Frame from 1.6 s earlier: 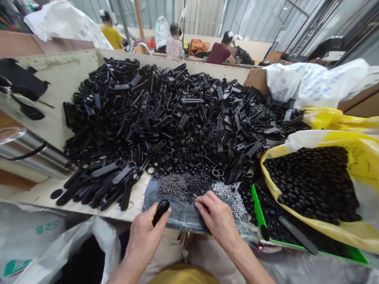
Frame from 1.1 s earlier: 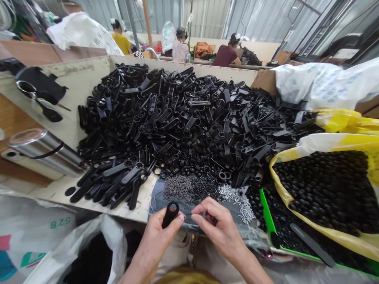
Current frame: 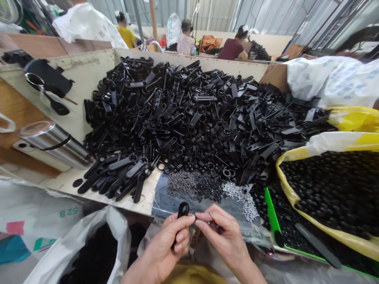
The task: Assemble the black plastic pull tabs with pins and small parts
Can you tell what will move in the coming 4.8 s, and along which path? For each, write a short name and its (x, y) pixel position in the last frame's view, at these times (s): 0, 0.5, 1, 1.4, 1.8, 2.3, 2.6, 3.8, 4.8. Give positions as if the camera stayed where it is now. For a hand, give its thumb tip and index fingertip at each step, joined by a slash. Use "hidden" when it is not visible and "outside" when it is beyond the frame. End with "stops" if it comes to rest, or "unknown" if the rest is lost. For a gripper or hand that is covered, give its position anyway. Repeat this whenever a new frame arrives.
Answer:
black plastic pull tab with ring end: (181, 219) (181, 221) (183, 219) (185, 218) (179, 213) (180, 213) (179, 212) hidden (176, 209)
thin metal pick tool: (211, 225) (209, 224) (200, 222) (201, 224) (194, 221) (187, 217) (186, 217) (236, 155) hidden
left hand: (196, 216)/(182, 224) (196, 217)/(183, 225) (192, 229)/(190, 214) (186, 224)/(185, 209) (186, 214)/(188, 216) (185, 213)/(187, 220) (185, 212)/(186, 219) unknown
right hand: (198, 219)/(195, 221) (198, 219)/(195, 218) (192, 219)/(188, 218) (192, 218)/(192, 229) (195, 224)/(184, 213) (199, 227)/(184, 217) (198, 226)/(183, 218) (239, 157)/(238, 160) (189, 226)/(182, 212)

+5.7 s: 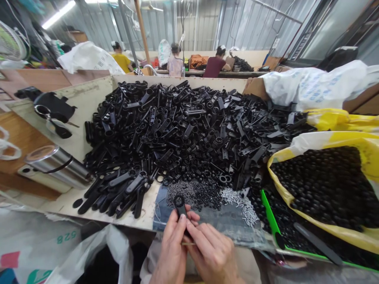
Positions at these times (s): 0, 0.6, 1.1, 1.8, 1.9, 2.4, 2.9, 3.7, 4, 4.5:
black plastic pull tab with ring end: hidden hidden hidden (179, 209) (176, 211) (176, 212) (185, 234) (188, 242) (191, 242) (196, 245)
thin metal pick tool: (188, 244) hidden hidden hidden hidden (208, 158) (211, 219) (205, 241) (207, 254) hidden
flat black plastic cover strip: (183, 215) (177, 223) hidden hidden hidden hidden hidden hidden hidden hidden
left hand: (186, 213)/(187, 208) (174, 222)/(180, 213) (121, 182)/(123, 170) (176, 196)/(177, 191) (176, 196)/(179, 191) (188, 206)/(183, 198) (187, 212)/(196, 220) (195, 242)/(203, 232) (202, 242)/(204, 234) (199, 249)/(206, 241)
right hand: (189, 234)/(184, 224) (181, 216)/(183, 222) (166, 159)/(162, 156) (180, 213)/(179, 209) (191, 195)/(190, 194) (208, 163)/(207, 162) (200, 212)/(190, 209) (203, 227)/(193, 228) (205, 236)/(193, 235) (205, 238)/(195, 221)

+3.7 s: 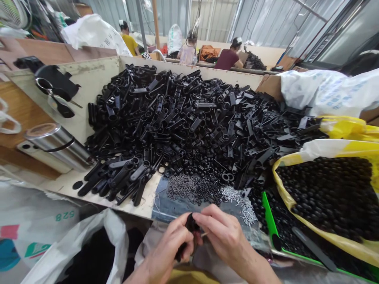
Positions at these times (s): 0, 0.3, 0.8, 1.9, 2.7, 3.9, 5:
black plastic pull tab with ring end: (187, 234) (189, 234) (194, 237) (180, 235) (188, 213) (177, 211) (185, 223)
thin metal pick tool: (204, 235) (205, 247) hidden (203, 223) (222, 214) (208, 207) (205, 223)
left hand: (194, 235)/(202, 225) (200, 235)/(202, 227) (198, 242)/(204, 234) (192, 235)/(185, 221) (183, 214)/(188, 216) (192, 209)/(188, 213) (193, 236)/(194, 220)
right hand: (203, 221)/(192, 221) (204, 230)/(192, 228) (204, 232)/(195, 214) (188, 218)/(181, 217) (213, 206)/(208, 211) (195, 207)/(192, 211) (196, 222)/(193, 220)

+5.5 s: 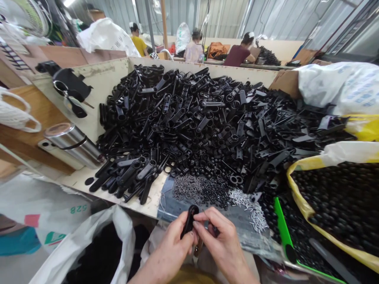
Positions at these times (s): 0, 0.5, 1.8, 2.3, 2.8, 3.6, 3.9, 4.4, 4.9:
black plastic pull tab with ring end: (189, 222) (185, 214) (185, 209) (183, 212) (186, 198) (187, 208) (190, 209) (192, 210) (203, 227)
thin metal pick tool: (208, 226) hidden hidden (229, 163) (196, 218) hidden hidden hidden hidden
flat black plastic cover strip: hidden hidden hidden hidden (200, 208) (197, 217) (193, 214) (193, 215) (200, 233)
left hand: (196, 233)/(197, 214) (191, 217)/(190, 210) (197, 216)/(190, 209) (192, 205)/(189, 199) (193, 195)/(188, 186) (189, 205)/(194, 200) (193, 206)/(196, 201) (198, 213)/(199, 204) (201, 237)/(196, 219)
right hand: (198, 221)/(194, 223) (200, 231)/(190, 214) (197, 224)/(194, 222) (235, 166)/(234, 170) (206, 209)/(202, 212) (205, 233)/(198, 224) (201, 233)/(193, 222) (200, 238)/(193, 228) (204, 227)/(203, 230)

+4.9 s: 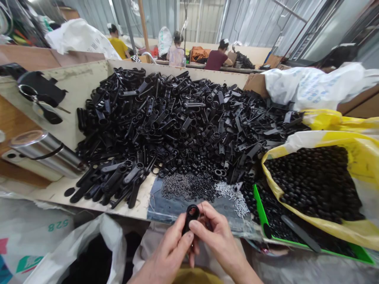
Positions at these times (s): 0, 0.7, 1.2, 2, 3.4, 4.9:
black plastic pull tab with ring end: (190, 220) (185, 213) (183, 216) (126, 178) hidden hidden
black plastic pull tab with ring end: hidden hidden hidden hidden (179, 212) (182, 231)
thin metal pick tool: hidden hidden hidden hidden (217, 167) (195, 250)
flat black plastic cover strip: (187, 226) (181, 219) (178, 220) (124, 180) hidden hidden
left hand: (189, 229)/(184, 215) (184, 219)/(185, 211) (183, 224)/(189, 208) (126, 187)/(130, 181) (181, 197)/(187, 195) (191, 232)/(195, 238)
right hand: (190, 219)/(190, 223) (183, 216)/(178, 215) (182, 210)/(180, 207) (171, 188)/(168, 182) (215, 170)/(218, 170) (198, 232)/(183, 224)

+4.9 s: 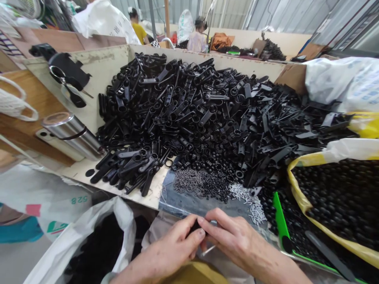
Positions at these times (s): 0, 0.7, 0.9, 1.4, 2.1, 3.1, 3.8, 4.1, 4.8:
black plastic pull tab with ring end: (195, 228) (199, 222) (188, 216) (183, 223) (194, 201) (185, 201) (186, 207) (190, 216) (192, 214)
thin metal pick tool: (208, 250) (208, 233) (208, 229) (207, 219) (223, 202) (220, 209) (214, 219) (215, 218) (208, 217)
left hand: (205, 231)/(208, 237) (194, 231)/(206, 222) (183, 223)/(190, 205) (194, 228)/(185, 211) (189, 202)/(193, 205) (197, 199)/(191, 211) (205, 206)/(196, 214) (204, 212)/(193, 219) (193, 229)/(194, 207)
right hand: (212, 232)/(197, 221) (201, 223)/(193, 211) (193, 215)/(188, 205) (193, 212)/(185, 207) (219, 198)/(215, 203) (209, 201)/(206, 205) (205, 213)/(200, 216) (207, 215)/(205, 216) (203, 214)/(199, 214)

